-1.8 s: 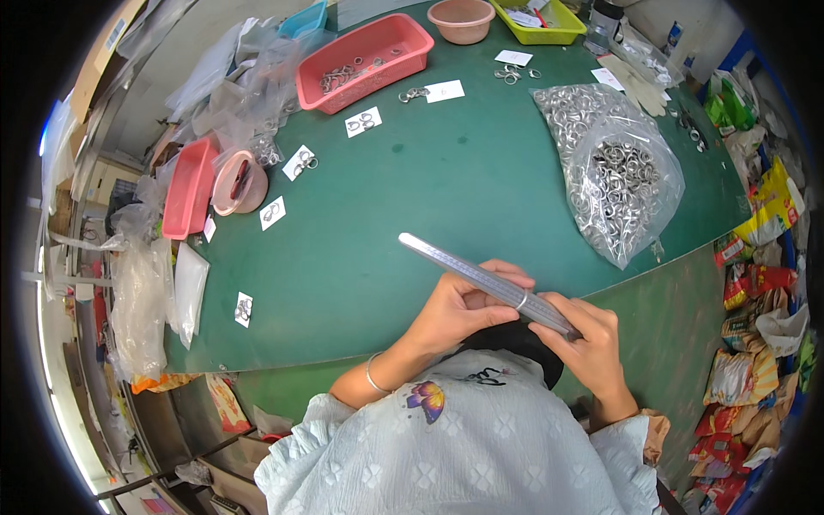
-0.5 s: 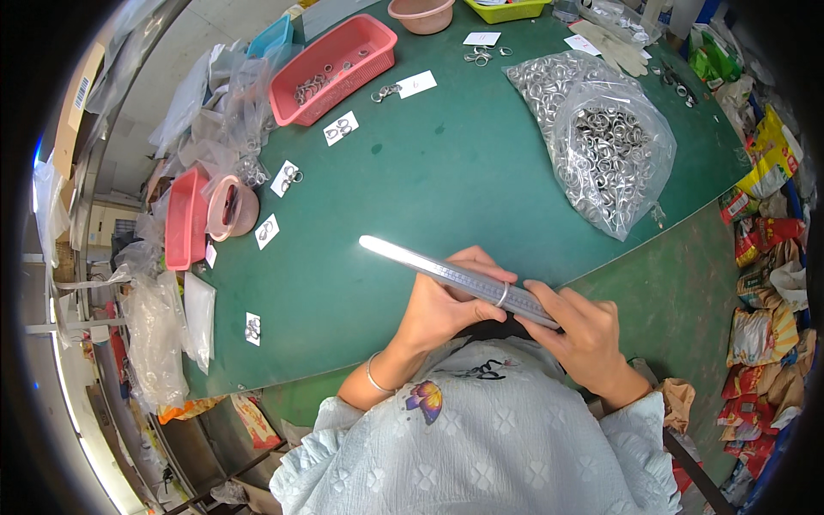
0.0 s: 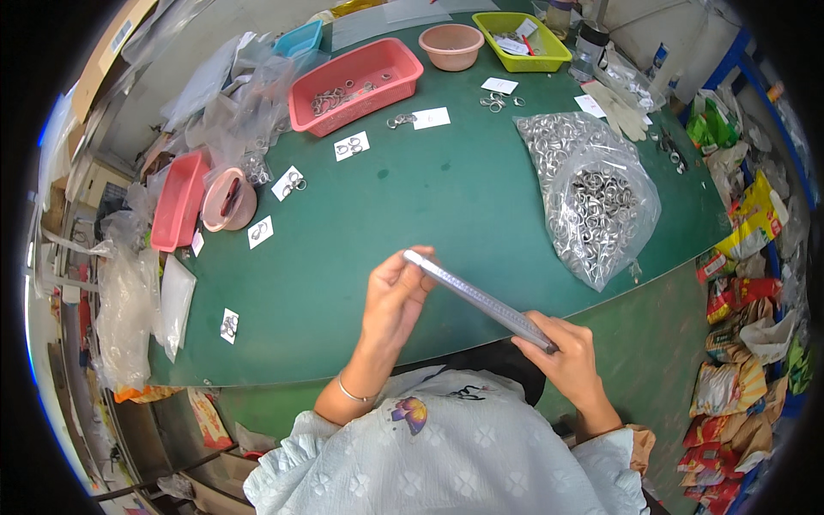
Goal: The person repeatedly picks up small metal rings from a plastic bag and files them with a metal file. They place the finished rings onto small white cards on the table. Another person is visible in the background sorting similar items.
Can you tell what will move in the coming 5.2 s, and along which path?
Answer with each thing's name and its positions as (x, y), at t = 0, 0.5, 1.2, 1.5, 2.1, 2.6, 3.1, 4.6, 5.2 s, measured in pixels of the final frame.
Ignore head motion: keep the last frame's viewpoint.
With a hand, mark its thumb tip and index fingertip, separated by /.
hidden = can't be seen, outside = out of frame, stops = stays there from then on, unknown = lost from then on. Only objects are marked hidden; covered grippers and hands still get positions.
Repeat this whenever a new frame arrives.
tapered metal ring sizing stick: (482, 300) (513, 280) (543, 250) (544, 256) (615, 277) (631, 283) (607, 277) (511, 301) (490, 305)
silver ring: (418, 260) (428, 238) (473, 136) (494, 99) hidden hidden hidden hidden hidden
silver ring: hidden hidden hidden hidden hidden hidden (573, 204) (509, 296) (495, 305)
left hand: (411, 268)/(429, 252) (435, 252)/(426, 220) (481, 138)/(480, 129) (493, 102)/(490, 94) (578, 211)/(597, 208) (580, 217)/(590, 211) (571, 202)/(573, 201) (505, 310)/(510, 283) (493, 325)/(497, 289)
right hand: (520, 339)/(529, 319) (534, 332)/(532, 319) (544, 298)/(545, 290) (541, 300)/(547, 291) (581, 312)/(580, 304) (602, 321)/(600, 313) (589, 327)/(592, 315) (540, 345)/(554, 321) (532, 348)/(549, 322)

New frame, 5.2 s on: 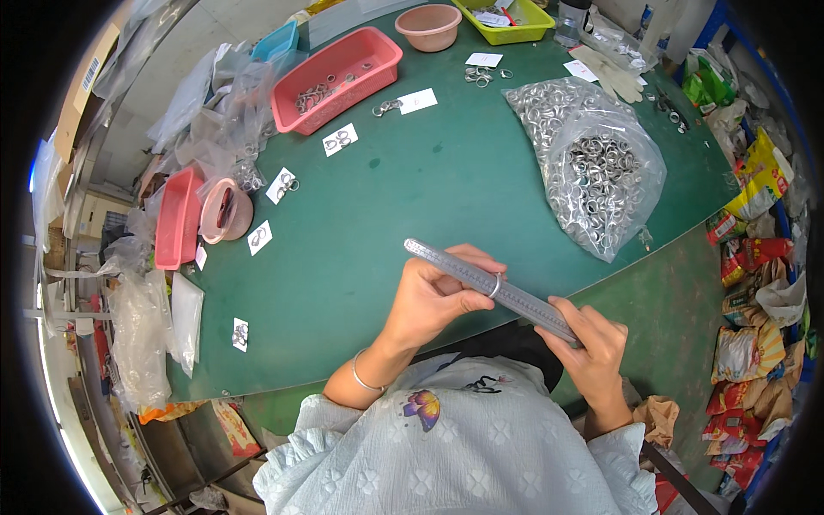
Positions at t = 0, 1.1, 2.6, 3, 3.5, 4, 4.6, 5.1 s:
tapered metal ring sizing stick: (493, 287) (486, 297) (479, 277) (471, 287) (464, 299) (458, 306) (478, 277) (496, 226)
silver ring: (496, 287) (489, 298) (474, 278) (466, 291) (458, 301) (450, 308) (405, 261) (403, 256)
left hand: (495, 309)/(497, 269) (491, 322)/(497, 281) (473, 293)/(476, 268) (475, 309)/(478, 274) (464, 318)/(466, 286) (459, 327)/(460, 297) (412, 274)/(416, 245) (382, 257)/(415, 248)
right hand: (542, 329)/(557, 300) (540, 338)/(553, 308) (521, 330)/(530, 302) (515, 328)/(523, 303) (517, 334)/(527, 310) (512, 342)/(526, 322) (521, 315)/(534, 304) (505, 301)/(514, 305)

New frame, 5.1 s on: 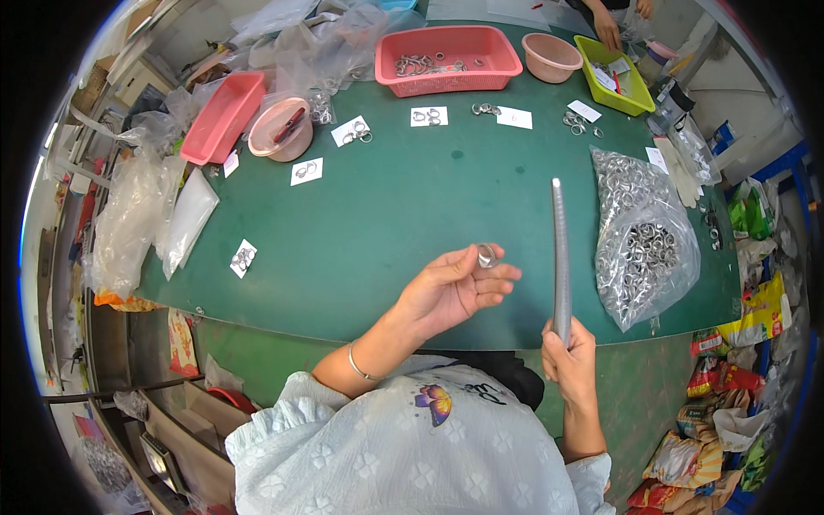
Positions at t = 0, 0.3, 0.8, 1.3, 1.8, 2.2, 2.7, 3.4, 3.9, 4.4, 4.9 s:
tapered metal ring sizing stick: (561, 264) (558, 254) (549, 258) (598, 240) (604, 232) (596, 228) (595, 227) (600, 230) (602, 225) (578, 241) (667, 311)
silver ring: (485, 256) (489, 270) (488, 273) (511, 302) (512, 315) (520, 321) (518, 322) (518, 318) (515, 314) (468, 170) hidden
left hand: (465, 248)/(498, 254) (470, 250)/(507, 265) (469, 257)/(506, 273) (497, 282)/(529, 302) (500, 290)/(521, 318) (505, 295)/(524, 330) (502, 300)/(517, 332) (506, 293)/(510, 331) (503, 291)/(508, 325) (453, 164)/(467, 166) (572, 220)/(583, 210)
right hand: (544, 331)/(548, 337) (541, 325)/(534, 330) (532, 329)/(530, 335) (539, 323)/(540, 311) (533, 317)/(533, 302) (526, 323)/(523, 320) (532, 318)/(522, 316) (528, 321)/(522, 318) (525, 318)/(520, 310) (539, 295)/(532, 286) (612, 332)/(611, 326)

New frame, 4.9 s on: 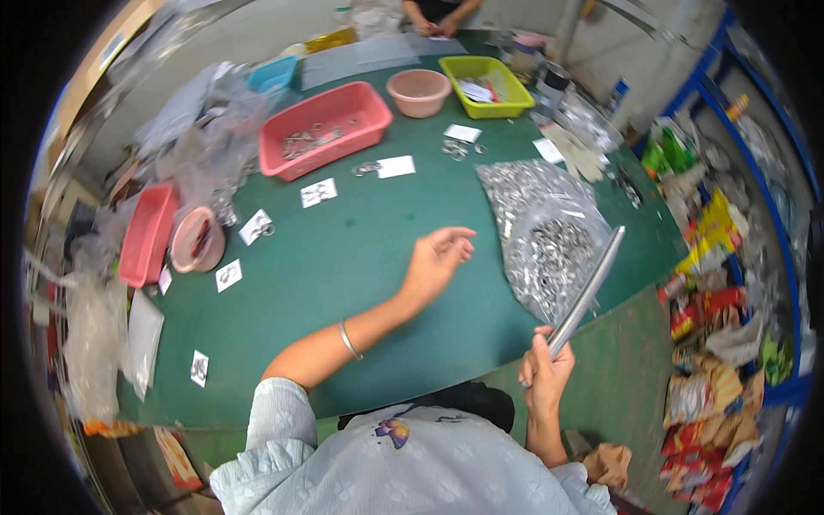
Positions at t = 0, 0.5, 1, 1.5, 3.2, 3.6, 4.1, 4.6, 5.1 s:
tapered metal ring sizing stick: (588, 295) (609, 323) (574, 310) (499, 338) (448, 364) (445, 360) (440, 362) (437, 362) (427, 362)
silver ring: hidden hidden (543, 256) (496, 334) (463, 369) (456, 364) (450, 365) (439, 362) (430, 364)
left hand: (463, 249)/(472, 235) (536, 250)/(540, 245) (540, 262)/(537, 246) (492, 350)/(496, 322) (467, 392)/(467, 356) (459, 387)/(465, 351) (452, 386)/(458, 353) (438, 383)/(448, 350) (434, 384)/(437, 353)
right hand: (538, 336)/(536, 331) (568, 350)/(566, 348) (560, 359)/(550, 351) (525, 381)/(528, 363) (493, 397)/(506, 369) (492, 395)/(505, 366) (487, 396)/(501, 367) (486, 404)/(496, 373) (484, 400)/(492, 375)

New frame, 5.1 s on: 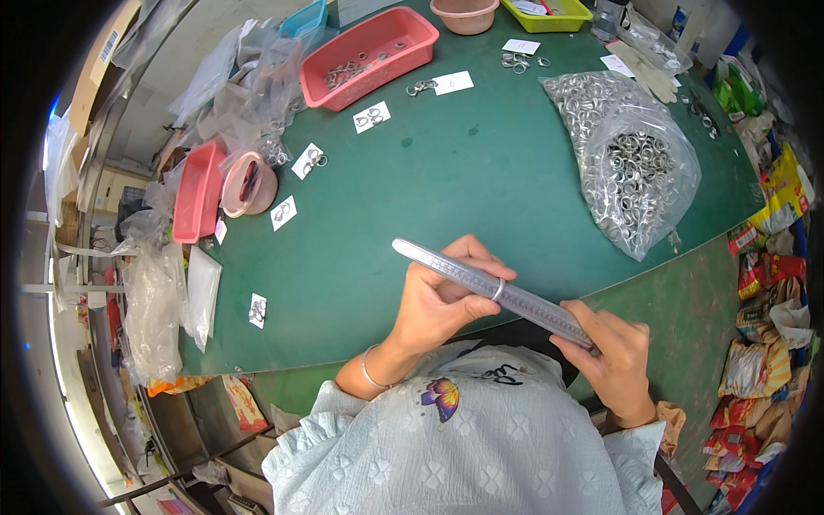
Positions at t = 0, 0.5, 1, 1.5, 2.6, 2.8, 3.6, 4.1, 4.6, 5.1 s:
tapered metal ring sizing stick: (496, 288) (493, 286) (491, 280) (489, 281) (489, 277) (485, 281) (520, 254) (507, 274) (477, 291) (478, 298)
silver ring: (498, 290) (497, 289) (489, 284) (488, 284) (487, 278) (484, 281) (400, 227) (411, 241) (473, 292) (475, 300)
left hand: (501, 314)/(506, 277) (498, 313)/(505, 277) (490, 312)/(501, 270) (487, 304)/(495, 273) (487, 299)/(495, 269) (485, 299)/(494, 269) (390, 238)/(404, 209) (412, 254)/(421, 224) (474, 314)/(483, 279) (476, 325)/(487, 289)
right hand: (558, 338)/(569, 308) (552, 338)/(564, 307) (543, 335)/(553, 305) (540, 336)/(550, 304) (540, 326)/(553, 294) (539, 327)/(551, 296) (548, 309)/(554, 289) (549, 316)/(558, 294) (533, 331)/(545, 298) (534, 336)/(544, 305)

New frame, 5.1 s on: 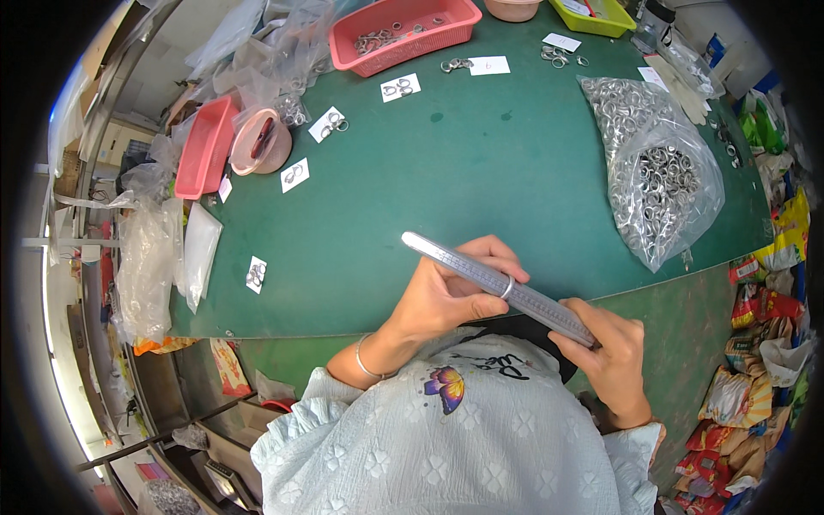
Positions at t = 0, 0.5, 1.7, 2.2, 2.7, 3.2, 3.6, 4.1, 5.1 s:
tapered metal ring sizing stick: (502, 286) (501, 285) (508, 260) (540, 252) (540, 219) (502, 225) (488, 228) (491, 229) (702, 276)
silver ring: (509, 288) (508, 288) (503, 263) (377, 189) (392, 213) (347, 252) (257, 280) (262, 264) hidden
left hand: (509, 316)/(520, 279) (510, 314)/(519, 279) (504, 286)/(514, 257) (373, 194)/(391, 169) (404, 224)/(381, 202) (354, 255)/(339, 243) (267, 276)/(254, 275) (266, 260)/(260, 258) (639, 186)/(641, 177)
right hand: (553, 333)/(569, 303) (552, 334)/(568, 301) (546, 314)/(562, 283) (567, 299)/(583, 285) (557, 280)/(554, 273) (528, 281)/(524, 278) (516, 280)/(513, 277) (516, 279)/(514, 275) (668, 315)/(661, 304)

